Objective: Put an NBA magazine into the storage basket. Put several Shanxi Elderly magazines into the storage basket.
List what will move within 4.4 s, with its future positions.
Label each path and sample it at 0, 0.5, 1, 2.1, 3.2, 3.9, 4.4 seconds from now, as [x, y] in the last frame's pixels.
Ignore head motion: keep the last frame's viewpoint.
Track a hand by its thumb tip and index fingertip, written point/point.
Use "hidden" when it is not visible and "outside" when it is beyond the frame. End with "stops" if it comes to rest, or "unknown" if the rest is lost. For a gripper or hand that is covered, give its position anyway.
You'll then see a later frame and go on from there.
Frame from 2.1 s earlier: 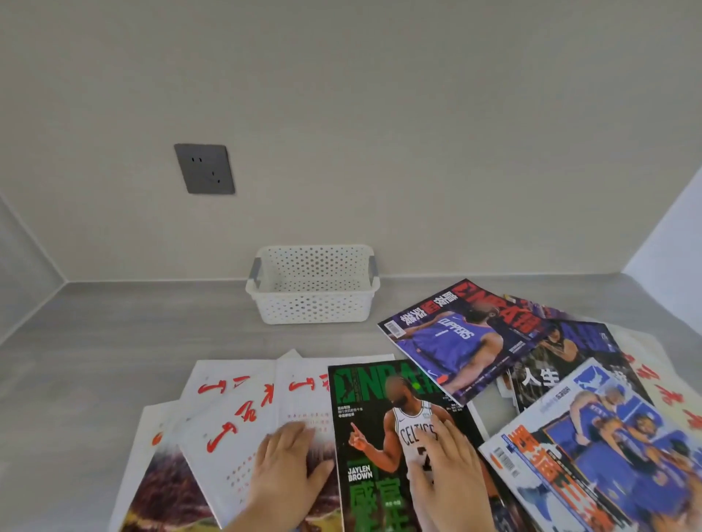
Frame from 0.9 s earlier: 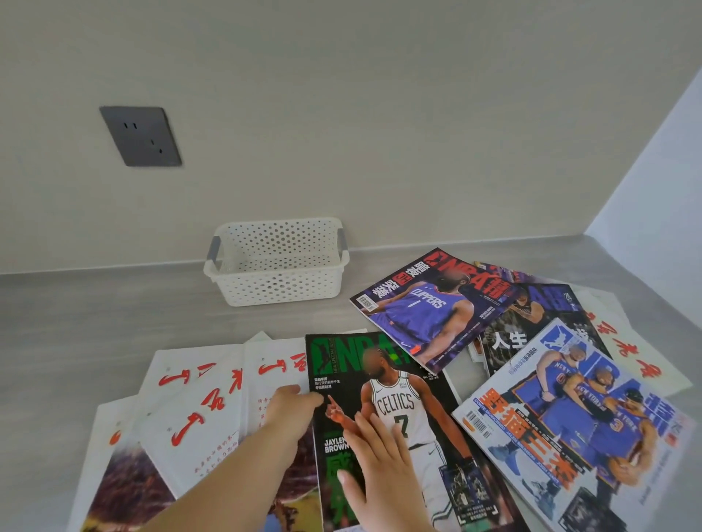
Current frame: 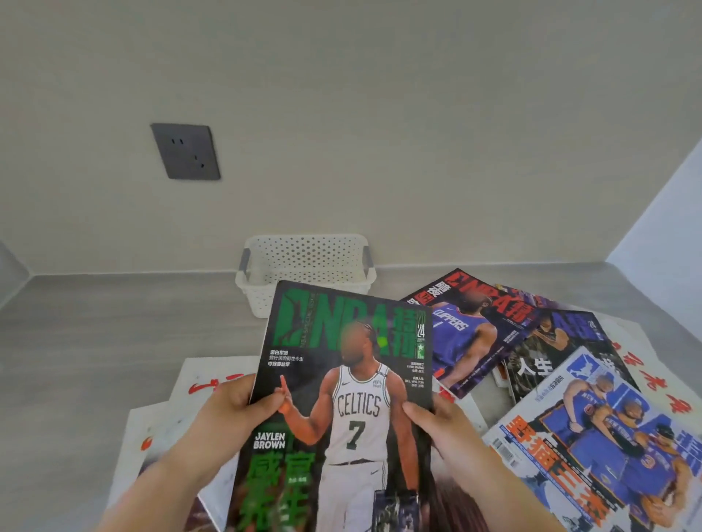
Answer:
green NBA magazine with Celtics player: [342, 411] [303, 178] [305, 200] [305, 206] [306, 214] stops
Shanxi Elderly magazine with autumn forest cover: [441, 393] [441, 393] [441, 393] [441, 393] [334, 437] [346, 412] [332, 250]
left hand: [281, 392]/[291, 401] [234, 180]/[240, 175] [254, 200]/[260, 200] [256, 210]/[249, 216] [276, 422]/[260, 407] [293, 369]/[303, 343] [257, 228]/[257, 210]
right hand: [399, 405]/[392, 392] [367, 198]/[363, 193] [349, 212]/[347, 212] [352, 214]/[352, 220] [367, 465]/[392, 426] [383, 439]/[407, 391] [396, 295]/[391, 289]

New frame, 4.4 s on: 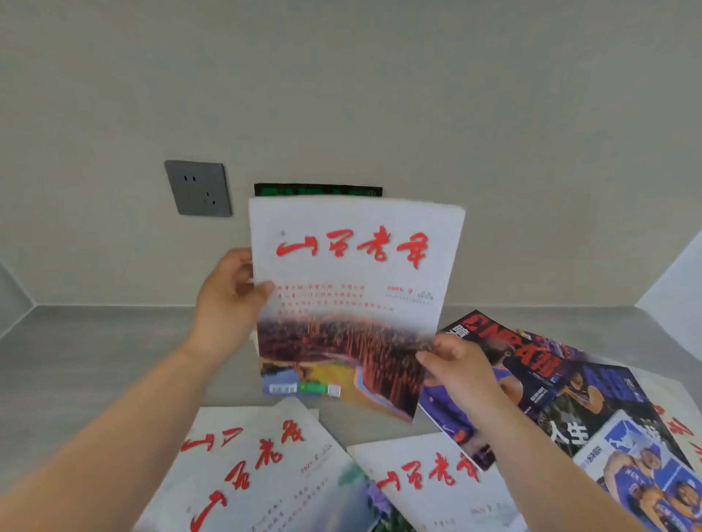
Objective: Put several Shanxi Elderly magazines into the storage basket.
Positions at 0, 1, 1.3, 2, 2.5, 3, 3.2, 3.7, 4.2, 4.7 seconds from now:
Shanxi Elderly magazine with autumn forest cover: [349, 307] [326, 259] [325, 255] [321, 251] stops
Shanxi Elderly magazine with green landscape cover: [291, 494] [291, 494] [291, 494] [291, 494] [302, 517] [306, 520] [306, 509] [311, 410] [339, 231] [329, 272]
left hand: [268, 279]/[269, 262] [272, 239]/[269, 230] [257, 246]/[253, 240] [250, 299]/[245, 288] [213, 506]/[176, 474] [202, 506]/[205, 481] [210, 503]/[217, 476] [232, 348]/[240, 332] [270, 172]/[272, 159] [275, 225]/[272, 210]
right hand: [416, 354]/[412, 350] [376, 275]/[368, 273] [378, 267]/[373, 265] [368, 293]/[378, 271] outside/[362, 494] outside outside/[369, 487] [385, 426]/[375, 415] [388, 257]/[383, 256] [371, 275]/[363, 273]

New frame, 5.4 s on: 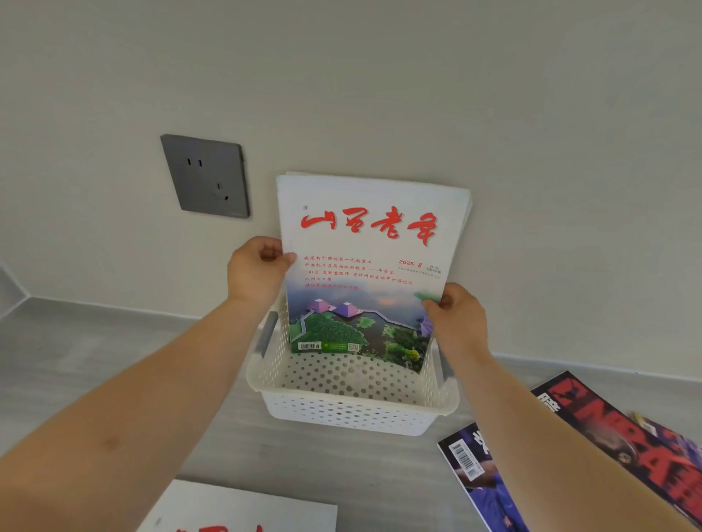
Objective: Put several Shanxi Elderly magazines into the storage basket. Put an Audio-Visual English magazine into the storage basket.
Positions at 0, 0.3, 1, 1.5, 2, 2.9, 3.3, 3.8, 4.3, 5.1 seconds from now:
Shanxi Elderly magazine with autumn forest cover: [247, 513] [247, 513] [247, 513] outside outside [365, 258] [365, 300] [367, 283] [365, 281] [388, 199]
left hand: [291, 252]/[282, 246] [286, 262]/[288, 254] [204, 389]/[184, 345] outside outside [258, 249]/[264, 232] [288, 281]/[294, 273] [298, 269]/[299, 257] [299, 276]/[292, 271] outside
right hand: [429, 302]/[425, 300] [434, 307]/[430, 289] [417, 394]/[437, 340] outside outside [443, 297]/[437, 283] [421, 330]/[416, 320] [414, 317]/[428, 281] [415, 321]/[445, 284] outside

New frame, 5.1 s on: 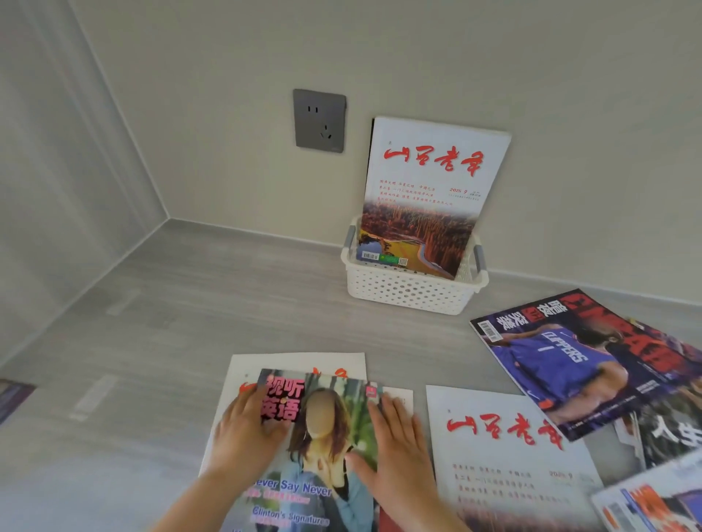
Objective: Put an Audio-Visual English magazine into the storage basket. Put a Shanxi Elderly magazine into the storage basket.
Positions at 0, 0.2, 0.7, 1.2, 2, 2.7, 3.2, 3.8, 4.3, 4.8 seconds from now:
Audio-Visual English magazine with woman on cover: [307, 461] [299, 475] [321, 393] [425, 172] [416, 190] [418, 192] [416, 187] [417, 210] stops
Shanxi Elderly magazine with pink cover: [247, 371] [247, 371] [247, 371] [247, 371] [247, 371] [247, 371] [247, 371] [296, 447] [298, 461] [345, 366]
left hand: [279, 414]/[261, 376] [270, 420]/[262, 390] [274, 332]/[292, 329] [361, 152]/[367, 133] [374, 178]/[374, 176] [368, 218]/[359, 202] [366, 225]/[354, 207] [246, 428]/[225, 393] [250, 445]/[266, 420] [294, 327]/[304, 308]
right hand: [339, 442]/[369, 387] [344, 440]/[371, 383] [372, 390]/[380, 361] [466, 215]/[464, 213] [451, 227]/[448, 233] [453, 232]/[460, 217] [460, 240]/[483, 213] [351, 440]/[376, 386] [347, 461]/[379, 403] [420, 385]/[412, 376]

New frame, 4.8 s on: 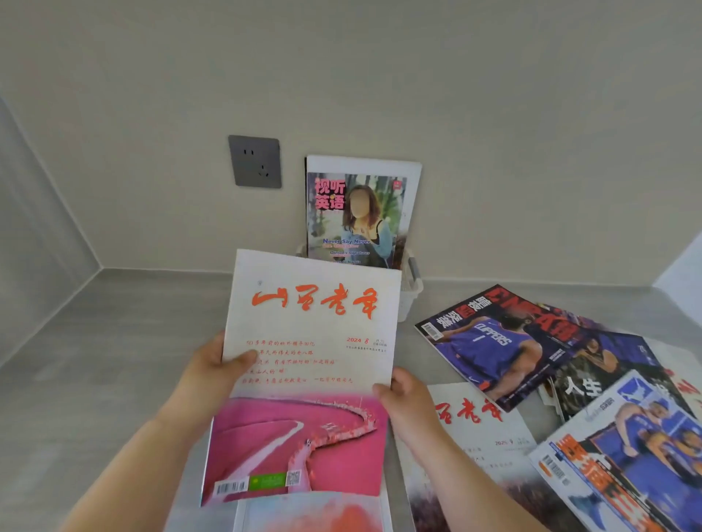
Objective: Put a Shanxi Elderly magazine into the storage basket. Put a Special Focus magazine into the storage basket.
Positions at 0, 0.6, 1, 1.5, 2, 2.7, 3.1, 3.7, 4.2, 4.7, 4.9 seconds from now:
Shanxi Elderly magazine with pink cover: [307, 378] [345, 184] [363, 190] [360, 226] [360, 223] [366, 170] stops
Special Focus magazine with sunset cover: [313, 513] [313, 513] [313, 513] [313, 513] [313, 513] [313, 513] [316, 479] [316, 469] [335, 316] [360, 200] [358, 235]
left hand: [254, 351]/[262, 332] [297, 186]/[294, 173] [321, 195]/[320, 186] [314, 227]/[303, 221] [312, 227]/[301, 222] [279, 358]/[264, 335] [275, 454]/[254, 416] [275, 460]/[289, 437] [283, 299]/[283, 296] [321, 197]/[309, 207] [322, 229]/[314, 236]
right hand: [376, 384]/[368, 376] [402, 210]/[395, 210] [413, 220]/[405, 220] [406, 248]/[404, 254] [392, 252]/[400, 232] [392, 321]/[401, 290] [351, 458]/[368, 406] [362, 448]/[377, 398] [377, 312]/[373, 306] [398, 211]/[393, 205] [394, 239]/[390, 236]

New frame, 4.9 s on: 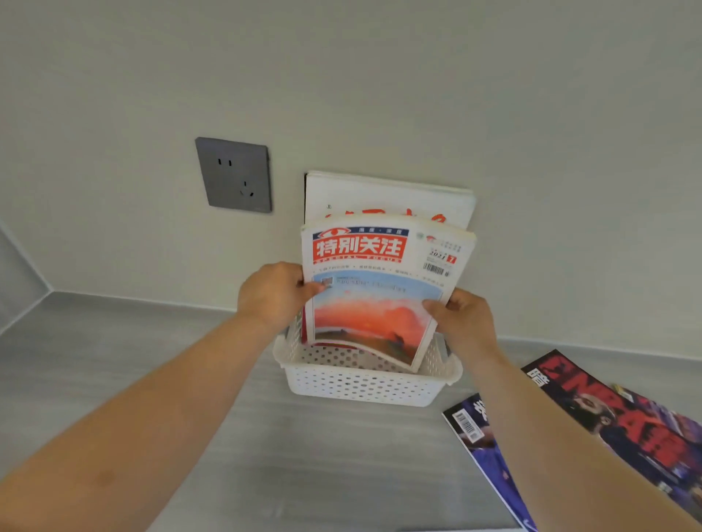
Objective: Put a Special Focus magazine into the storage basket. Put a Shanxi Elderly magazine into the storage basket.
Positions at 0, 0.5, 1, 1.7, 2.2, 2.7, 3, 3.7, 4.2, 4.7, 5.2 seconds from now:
Special Focus magazine with sunset cover: [375, 296] [377, 283] [377, 281] [368, 283] [368, 283] [368, 283] [368, 283] hidden hidden hidden hidden
Shanxi Elderly magazine with autumn forest cover: outside outside outside outside outside outside outside [403, 315] [369, 267] [358, 284] [361, 279]
left hand: [323, 278]/[312, 284] [314, 270]/[292, 248] [318, 266]/[317, 252] [316, 321]/[308, 295] outside outside outside [348, 332]/[364, 306] [330, 232]/[333, 212] [320, 244]/[317, 231] [317, 263]/[298, 238]
right hand: [426, 300]/[420, 292] [424, 294]/[444, 268] [400, 300]/[432, 272] [466, 348]/[475, 314] outside outside outside [560, 394]/[579, 410] [461, 288]/[461, 282] [437, 301]/[434, 297] [441, 312]/[447, 283]

